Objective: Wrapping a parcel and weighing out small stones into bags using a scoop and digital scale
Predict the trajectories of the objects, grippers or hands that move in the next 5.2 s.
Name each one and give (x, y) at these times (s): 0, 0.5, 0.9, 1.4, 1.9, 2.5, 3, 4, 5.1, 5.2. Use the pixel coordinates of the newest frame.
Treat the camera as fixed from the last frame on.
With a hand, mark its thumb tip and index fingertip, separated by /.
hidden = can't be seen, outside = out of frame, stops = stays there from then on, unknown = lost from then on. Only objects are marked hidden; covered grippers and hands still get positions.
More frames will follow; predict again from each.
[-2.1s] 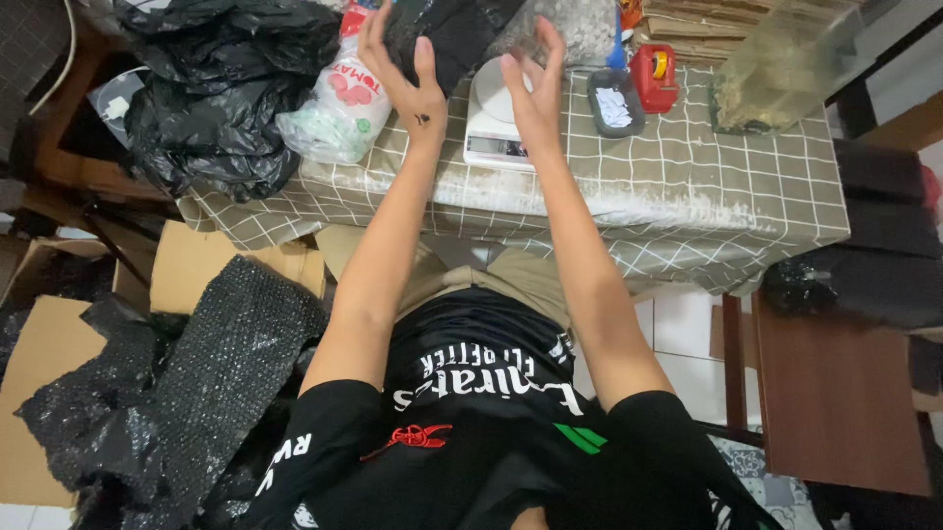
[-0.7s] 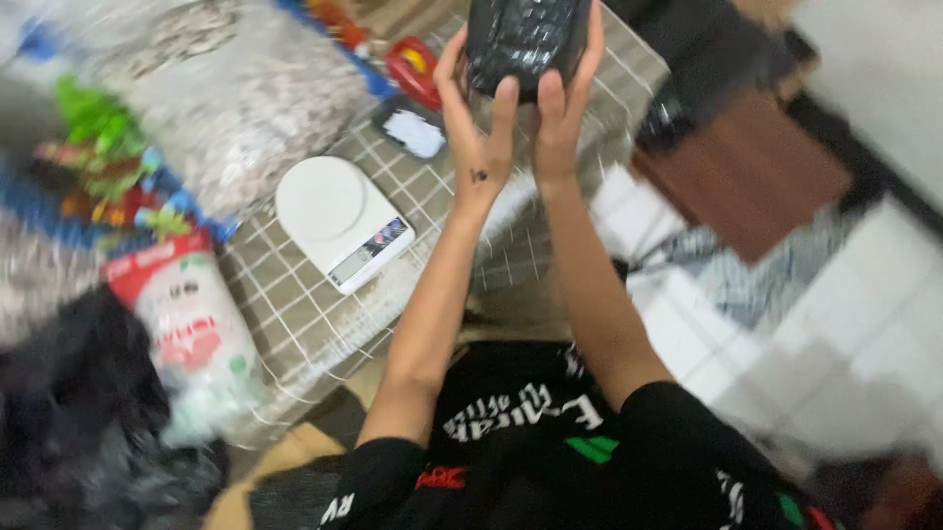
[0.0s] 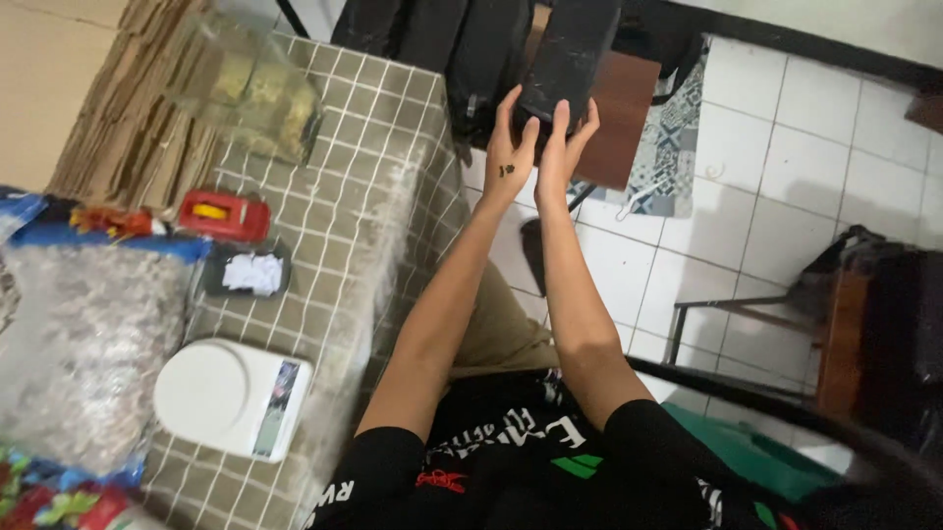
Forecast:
black wrapped parcel: (569, 62) (553, 57) (531, 62) stops
left hand: (532, 116)/(519, 86) (523, 110)/(534, 96) (449, 82)/(464, 72) (96, 300)/(100, 276) outside outside outside outside outside outside
right hand: (567, 105)/(591, 98) (544, 92)/(587, 76) (501, 69)/(494, 59) (161, 254)/(145, 258) outside outside outside outside outside outside

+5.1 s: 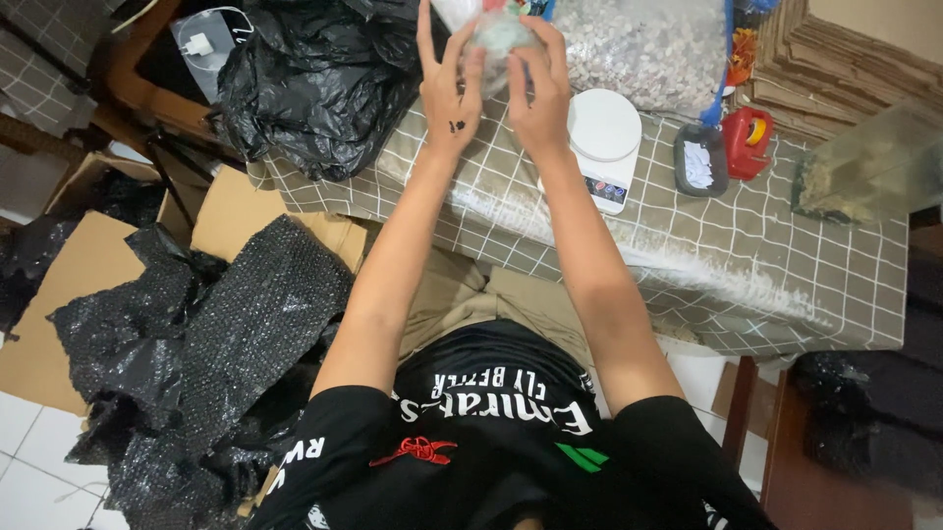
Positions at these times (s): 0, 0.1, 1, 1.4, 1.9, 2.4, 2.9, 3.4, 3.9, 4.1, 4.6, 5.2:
red and white pack of plastic bags: (489, 32) (489, 29) (480, 39) (469, 39) stops
small clear plastic bag: hidden hidden (779, 36) (696, 47) (694, 63) (683, 40) outside (654, 7) (643, 62) (645, 61) (632, 73) (661, 77)
left hand: (477, 50)/(480, 21) (480, 57)/(462, 6) (458, 62)/(436, 7) (577, 92)/(586, 64) (709, 37)/outside (692, 33)/(655, 50) (674, 10)/(667, 9) outside (679, 22)/(677, 8) (668, 7)/(665, 27) (662, 27)/outside (661, 7)/(670, 10)
right hand: (514, 56)/(505, 57) (525, 56)/(513, 58) (821, 64)/(822, 51) (802, 55)/(789, 56) (738, 51)/(727, 61) (724, 23)/(718, 32) (695, 46)/(695, 22) (698, 43)/(717, 16) (671, 45)/(667, 55) (684, 42)/(689, 37) (677, 45)/(696, 41) (718, 38)/(735, 21)

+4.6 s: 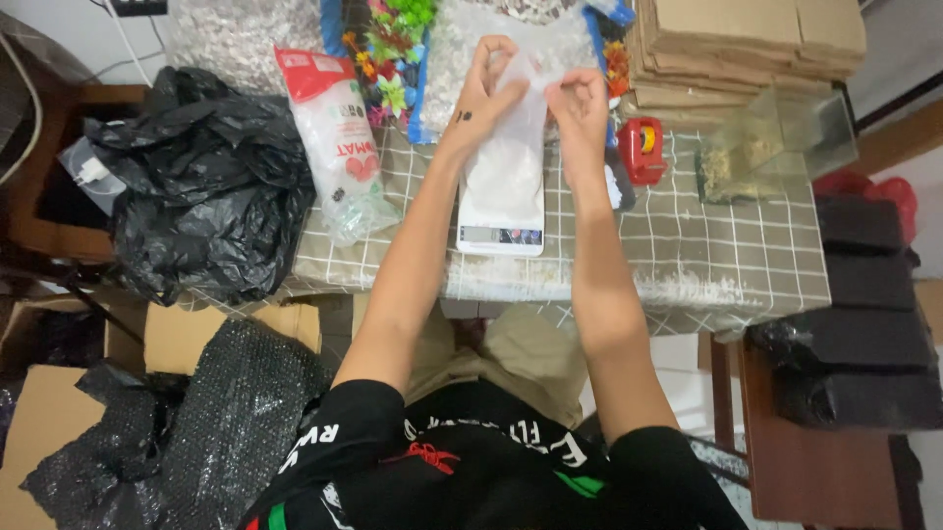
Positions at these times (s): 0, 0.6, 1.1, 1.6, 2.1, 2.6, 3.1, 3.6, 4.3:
small clear plastic bag: (513, 125) (542, 119) (541, 141) (491, 91) (498, 82) outside outside outside (495, 26)
left hand: (526, 81)/(517, 57) (520, 61)/(530, 58) (542, 84)/(544, 79) (445, 39)/(440, 32) (436, 52)/(454, 40) (533, 77)/(537, 52) (517, 35)/(527, 29) (481, 12)/(469, 16) (476, 21)/outside
right hand: (547, 88)/(564, 81) (583, 73)/(596, 50) (571, 82)/(568, 65) (511, 124)/(513, 122) (550, 95)/(547, 85) (550, 33)/(545, 15) (527, 40)/(534, 32) (530, 13)/(526, 17) (515, 18)/(507, 24)

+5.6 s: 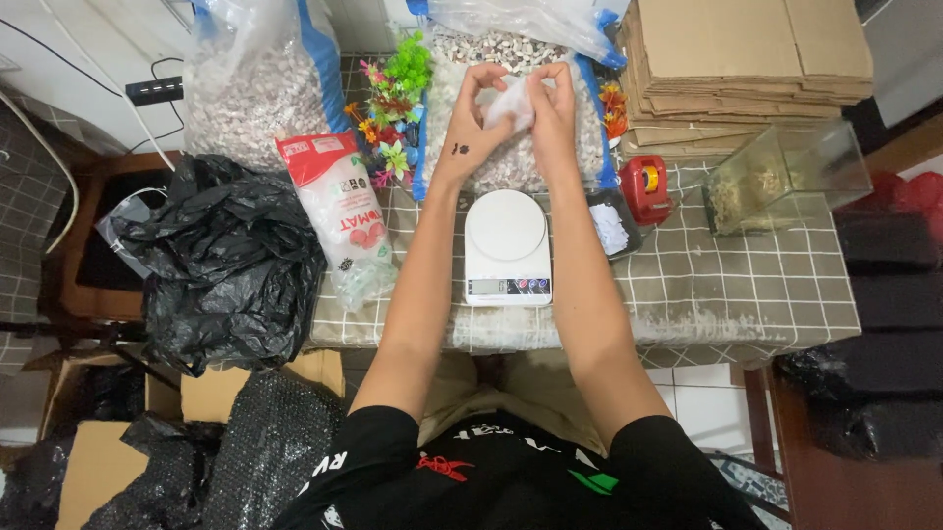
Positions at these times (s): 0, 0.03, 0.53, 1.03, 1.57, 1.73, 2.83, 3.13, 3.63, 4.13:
small clear plastic bag: (510, 105) (510, 102) (502, 101) (497, 90) (505, 92) (486, 63) (467, 43) (462, 49) (478, 57) (481, 43)
pale pink scoop: outside outside outside outside outside outside (545, 2) (549, 56) (536, 65) (549, 47)
left hand: (508, 118)/(505, 76) (506, 114)/(504, 77) (484, 94)/(493, 87) (506, 101)/(506, 70) (493, 103)/(503, 99) (463, 76)/(473, 54) (464, 61)/(465, 28) (464, 64)/(457, 43) (476, 76)/(481, 35) (481, 59)/(473, 26)
right hand: (526, 74)/(528, 76) (526, 74)/(528, 75) (517, 82)/(519, 73) (506, 84)/(503, 68) (527, 95)/(524, 81) (505, 63)/(519, 61) outside (552, 29)/(559, 30) (542, 46)/(545, 45) (572, 25)/(583, 32)

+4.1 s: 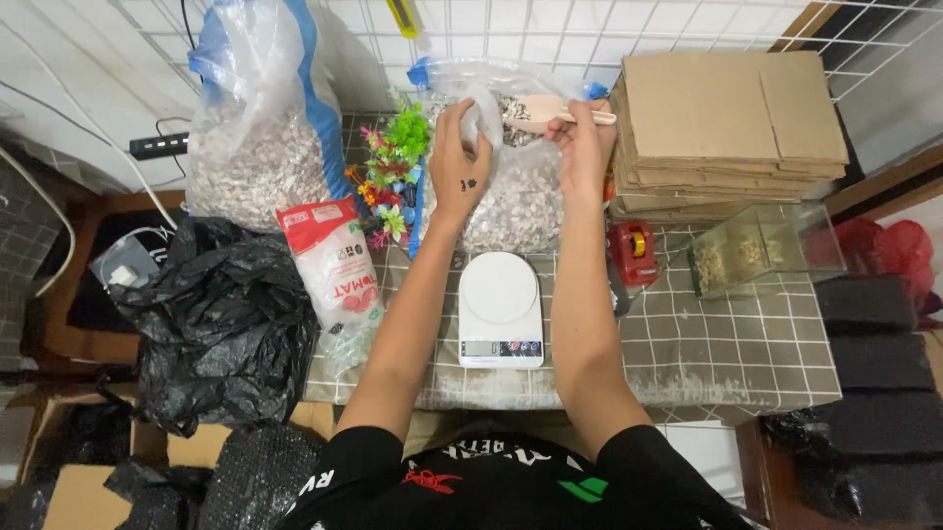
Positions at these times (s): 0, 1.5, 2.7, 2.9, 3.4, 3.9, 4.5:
pale pink scoop: (545, 112) (536, 127) (532, 110) (507, 121) (506, 104) (531, 107) (521, 125)
left hand: (480, 132)/(473, 102) (460, 131)/(476, 117) (476, 126)/(474, 99) (467, 123)/(471, 98) (470, 121)/(467, 100) (483, 122)/(466, 94) (464, 134)/(466, 94)
right hand: (568, 102)/(578, 110) (553, 110)/(553, 116) (548, 105)/(556, 123) (514, 115)/(529, 117) (502, 115)/(516, 115) (535, 109)/(549, 104) (529, 123)/(529, 143)

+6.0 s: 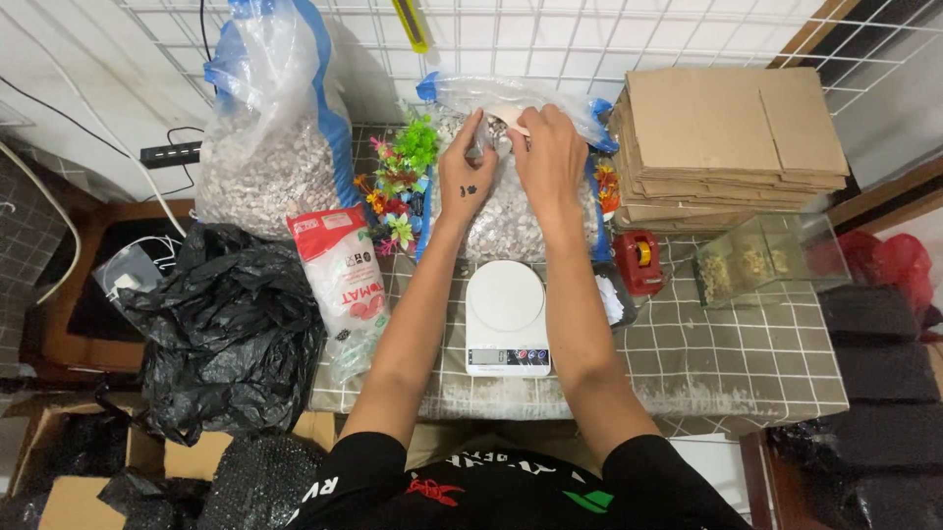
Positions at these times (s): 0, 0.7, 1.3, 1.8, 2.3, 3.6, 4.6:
pale pink scoop: (507, 118) (520, 135) (526, 128) (523, 132) (507, 114) (528, 138) (524, 119)
left hand: (488, 145)/(481, 107) (478, 139)/(477, 106) (474, 137)/(466, 100) (490, 150)/(489, 107) (487, 141)/(481, 98) (503, 153)/(495, 122) (502, 148)/(499, 129)
right hand: (510, 129)/(522, 130) (531, 146)/(528, 149) (542, 131)/(540, 146) (543, 127)/(543, 134) (507, 123)/(519, 131) (528, 131)/(527, 146) (545, 120)/(548, 130)

